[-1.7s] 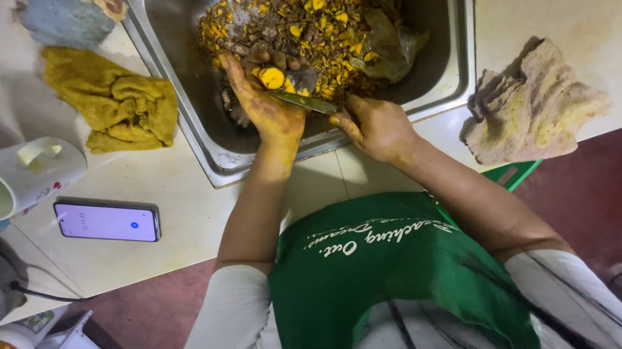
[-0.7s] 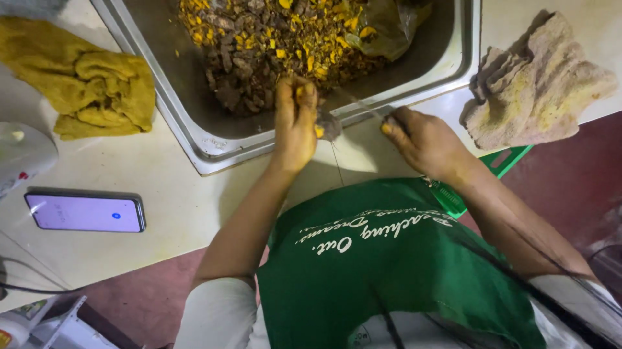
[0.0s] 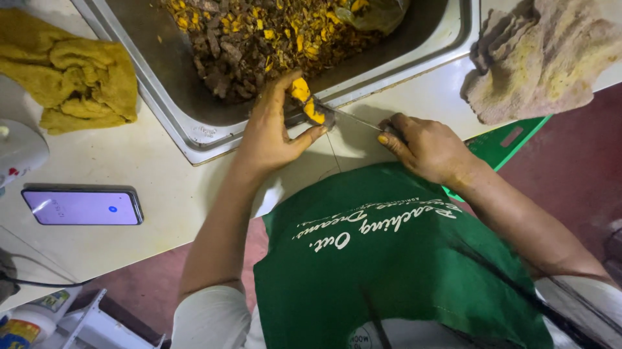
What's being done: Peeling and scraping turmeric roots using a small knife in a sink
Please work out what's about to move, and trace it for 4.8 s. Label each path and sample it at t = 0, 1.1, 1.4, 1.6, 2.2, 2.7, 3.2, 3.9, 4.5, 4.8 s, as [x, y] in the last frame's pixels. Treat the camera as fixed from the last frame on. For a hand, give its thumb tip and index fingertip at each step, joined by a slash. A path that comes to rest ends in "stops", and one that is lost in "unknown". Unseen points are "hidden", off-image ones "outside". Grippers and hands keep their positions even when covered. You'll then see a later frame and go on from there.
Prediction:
small knife: [362, 121] [357, 124] [353, 116] [353, 114] [363, 93] [365, 47] outside [298, 56] [285, 34] [290, 54]
knobby turmeric root: [310, 104] [311, 99] [313, 92] [312, 90] [317, 96] [317, 89] [288, 23] [247, 10] [257, 27] [250, 26]
left hand: [323, 135]/[299, 75] [324, 120]/[288, 76] [326, 112]/[288, 70] [323, 108]/[288, 69] [333, 113]/[291, 75] [335, 111]/[288, 76] [263, 25]/outside outside [237, 12]/outside outside
right hand: [377, 136]/[388, 131] [372, 140]/[387, 131] [366, 133]/[383, 128] [365, 130]/[382, 128] [364, 106]/[378, 114] [376, 81]/[371, 92] [317, 32]/[326, 27] [319, 73]/[349, 70] [297, 49]/[328, 50] [315, 63]/[347, 74]

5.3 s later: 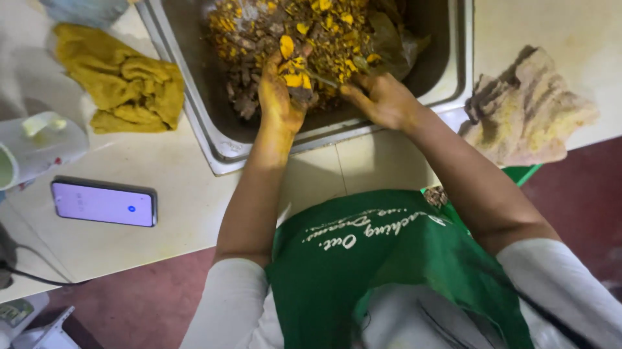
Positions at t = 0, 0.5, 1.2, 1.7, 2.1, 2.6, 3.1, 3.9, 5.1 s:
small knife: [327, 81] [328, 75] [337, 49] [331, 55] [334, 85] [333, 84] [332, 83] [330, 79] [338, 97]
knobby turmeric root: [294, 71] [295, 61] [290, 54] [304, 78] [300, 68] [305, 79] [304, 80] [302, 74] [301, 75]
left hand: [281, 52]/[291, 49] [282, 52]/[301, 42] [272, 43]/[287, 37] [294, 66]/[315, 69] [285, 47]/[304, 48] [292, 61]/[305, 53] [292, 62]/[301, 61] [286, 55]/[296, 52] [289, 48]/[296, 58]
right hand: [342, 90]/[374, 113] [340, 85]/[361, 88] [351, 60]/[365, 90] [343, 72]/[365, 81] [349, 100]/[373, 110] [368, 68]/[392, 95] [342, 98]/[371, 98] [348, 98]/[374, 94] [354, 115]/[372, 110]

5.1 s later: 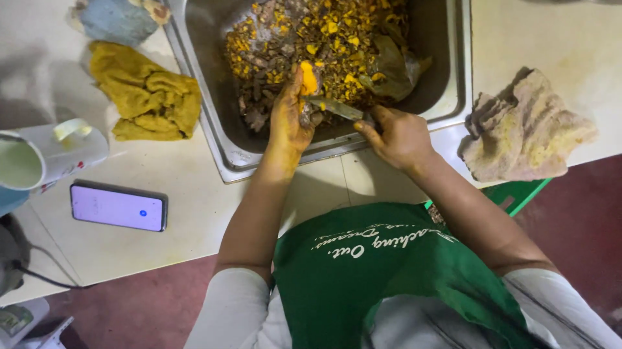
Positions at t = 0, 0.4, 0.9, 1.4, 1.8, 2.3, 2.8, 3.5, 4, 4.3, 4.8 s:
small knife: [344, 111] [338, 101] [343, 104] [349, 107] [331, 103] [340, 109] [350, 115] [350, 114] [350, 113] [354, 96] [362, 105]
knobby turmeric root: [310, 89] [309, 96] [309, 90] [318, 92] [307, 105] [307, 93] [323, 103] [360, 142] [325, 111] [352, 133] [309, 96]
left hand: [299, 65]/[305, 73] [301, 78]/[312, 87] [295, 69]/[306, 71] [298, 70]/[311, 88] [299, 96]/[313, 105] [295, 77]/[310, 98] [314, 86]/[321, 94] [357, 124]/[365, 132] [311, 98]/[319, 101] [349, 124]/[349, 127] [299, 76]/[323, 95]
right hand: [359, 127]/[376, 123] [352, 115]/[370, 117] [376, 88]/[385, 105] [365, 125]/[384, 122] [348, 118]/[368, 125] [395, 68]/[408, 101] [371, 130]/[390, 126] [359, 72]/[385, 90] [369, 126]/[390, 123] [372, 113]/[392, 117] [373, 115]/[377, 132]

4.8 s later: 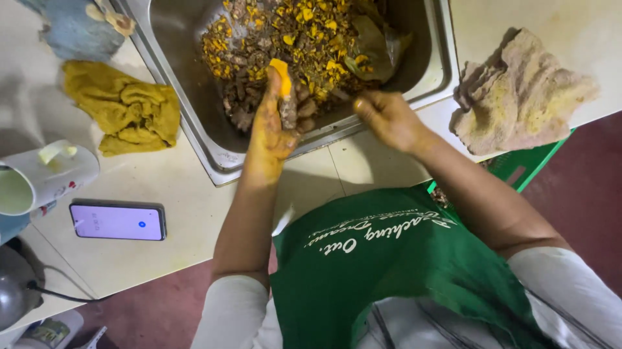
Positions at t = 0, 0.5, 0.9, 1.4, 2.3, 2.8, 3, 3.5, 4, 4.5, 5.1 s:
small knife: [342, 95] [320, 114] [309, 106] [296, 102] [307, 101] [321, 103] [385, 51] [313, 148] [338, 136] [332, 88] [333, 102]
knobby turmeric root: [285, 92] [293, 100] [304, 109] [290, 114] [308, 102] [298, 129] [263, 134] [307, 122] [316, 128] [312, 119] [318, 127]
left hand: [271, 73]/[299, 90] [265, 79]/[312, 89] [286, 103]/[303, 107] [277, 101]/[292, 103] [293, 92]/[311, 106] [276, 112]/[305, 118] [245, 129]/[260, 119] [289, 102]/[320, 116] [301, 103]/[316, 122] [264, 95]/[299, 93] [292, 115]/[304, 139]
right hand: [354, 104]/[362, 120] [338, 128]/[359, 119] [327, 119]/[347, 110] [317, 116]/[337, 102] [323, 113]/[342, 98] [340, 112]/[359, 111] [397, 59]/[430, 67] [335, 155]/[354, 134] [350, 137]/[366, 143] [361, 100]/[359, 119] [353, 116]/[357, 136]

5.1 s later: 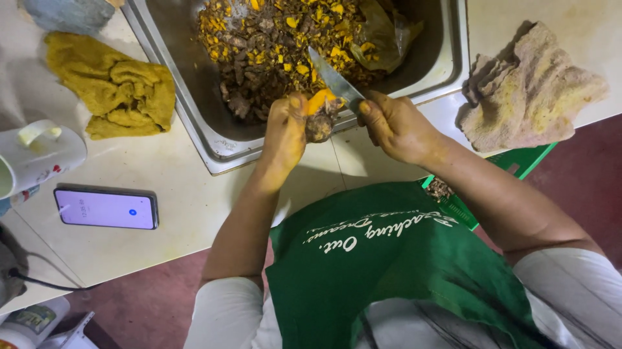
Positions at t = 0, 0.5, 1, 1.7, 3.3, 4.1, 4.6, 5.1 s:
small knife: [340, 87] [343, 102] [342, 76] [351, 58] hidden [318, 38] [314, 54] [300, 79]
knobby turmeric root: [322, 114] [328, 126] [333, 91] [335, 89] [264, 80] [273, 72] [290, 78] [285, 73]
left hand: [294, 100]/[306, 126] [331, 93]/[328, 128] [319, 64]/[312, 107] [329, 67]/[323, 108] [277, 83]/[272, 81] [258, 62]/[258, 58] [257, 73]/[279, 39] [269, 66]/[271, 43]
right hand: [361, 103]/[363, 125] [359, 120]/[367, 128] [360, 99]/[368, 102] [371, 86]/[375, 98] outside [333, 75]/[338, 65] [311, 98]/[320, 68] [321, 98]/[322, 63]

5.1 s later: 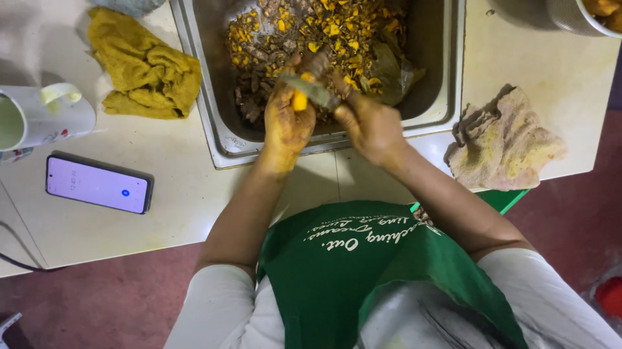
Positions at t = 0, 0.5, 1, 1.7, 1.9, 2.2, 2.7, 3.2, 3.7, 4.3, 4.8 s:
small knife: [317, 93] [318, 96] [305, 96] [322, 106] [318, 102] [306, 98] [308, 95] [329, 78] [343, 69] [341, 98] hidden
knobby turmeric root: [305, 85] [310, 94] [310, 95] [322, 101] [320, 108] [314, 109] [307, 112] [313, 107] [333, 118] [318, 104] [343, 87]
left hand: [294, 76]/[298, 58] [298, 79]/[305, 70] [301, 77]/[305, 64] [305, 72]/[312, 84] [311, 69]/[319, 84] [303, 78]/[309, 84] [308, 90]/[311, 94] [296, 76]/[305, 88] [326, 90]/[332, 100] [310, 81]/[322, 88] [329, 108]/[342, 115]
right hand: [334, 112]/[338, 84] [333, 119]/[332, 80] [327, 117]/[323, 79] [337, 120]/[338, 87] [336, 115]/[336, 89] [329, 114]/[325, 97] [331, 109]/[331, 97] [340, 101]/[345, 86] [358, 95]/[364, 88] [356, 112]/[364, 105] [352, 90]/[359, 85]

